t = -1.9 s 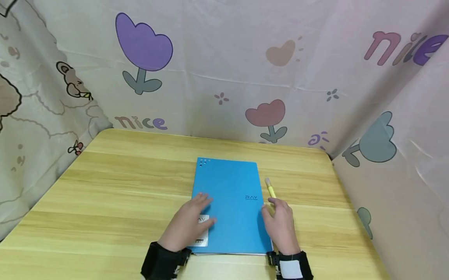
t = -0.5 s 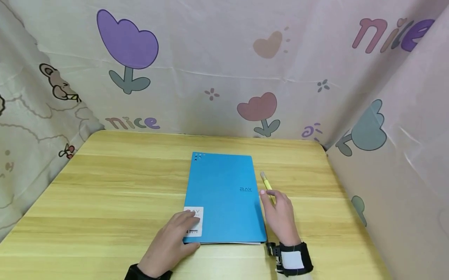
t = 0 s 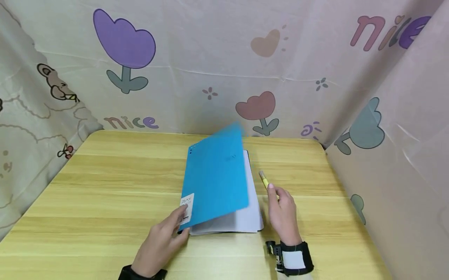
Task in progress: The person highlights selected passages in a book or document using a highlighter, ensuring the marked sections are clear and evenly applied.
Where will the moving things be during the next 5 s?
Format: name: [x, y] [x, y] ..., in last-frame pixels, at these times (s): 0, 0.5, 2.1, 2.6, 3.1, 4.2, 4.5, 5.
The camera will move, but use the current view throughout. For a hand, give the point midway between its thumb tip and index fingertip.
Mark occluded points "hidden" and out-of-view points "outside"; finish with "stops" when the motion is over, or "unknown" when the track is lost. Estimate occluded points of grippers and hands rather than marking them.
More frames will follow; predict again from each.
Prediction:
blue folder with black lining: [217, 183] [121, 187] stops
stack of printed pages: [242, 218] [242, 218] [226, 185] [198, 186] stops
left hand: [181, 219] [171, 219] [205, 200] [191, 198] [249, 211] [155, 193] [238, 200] [228, 204]
right hand: [266, 188] [266, 188] [261, 193] [259, 196] stops

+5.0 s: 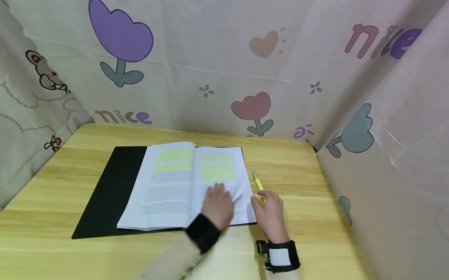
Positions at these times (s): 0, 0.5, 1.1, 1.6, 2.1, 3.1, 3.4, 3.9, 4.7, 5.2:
blue folder with black lining: [116, 189] [116, 189] [116, 189] [116, 189] [116, 189] [116, 189] [116, 189] [116, 189] [116, 189] [108, 185]
left hand: [221, 202] [173, 188] [238, 206] [227, 201] [157, 191] [170, 192] [103, 213] [172, 193] [220, 204] [217, 208]

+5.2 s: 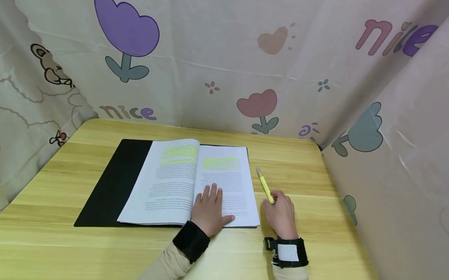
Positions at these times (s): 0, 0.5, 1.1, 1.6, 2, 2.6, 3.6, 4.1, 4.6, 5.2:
yellow highlighter: [266, 187] [266, 187] [265, 187] [250, 187] [232, 208] [231, 208] [231, 206] [249, 198] [264, 191] [258, 200]
translucent highlighter cap: [260, 173] [260, 173] [259, 172] [234, 177] [212, 204] [213, 207] [215, 208] hidden hidden [228, 256]
left hand: [222, 206] [221, 210] [219, 217] [208, 205] [204, 204] [207, 207] [209, 211] unknown
right hand: [265, 197] [268, 200] [268, 201] [257, 197] [244, 213] [243, 213] [242, 204] unknown

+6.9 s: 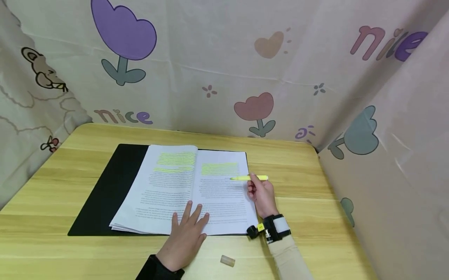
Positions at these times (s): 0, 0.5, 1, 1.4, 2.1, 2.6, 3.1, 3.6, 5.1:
yellow highlighter: [249, 178] [250, 168] [250, 165] [246, 166] [242, 170] stops
right hand: [246, 176] [239, 168] [239, 166] [236, 166] [232, 172] stops

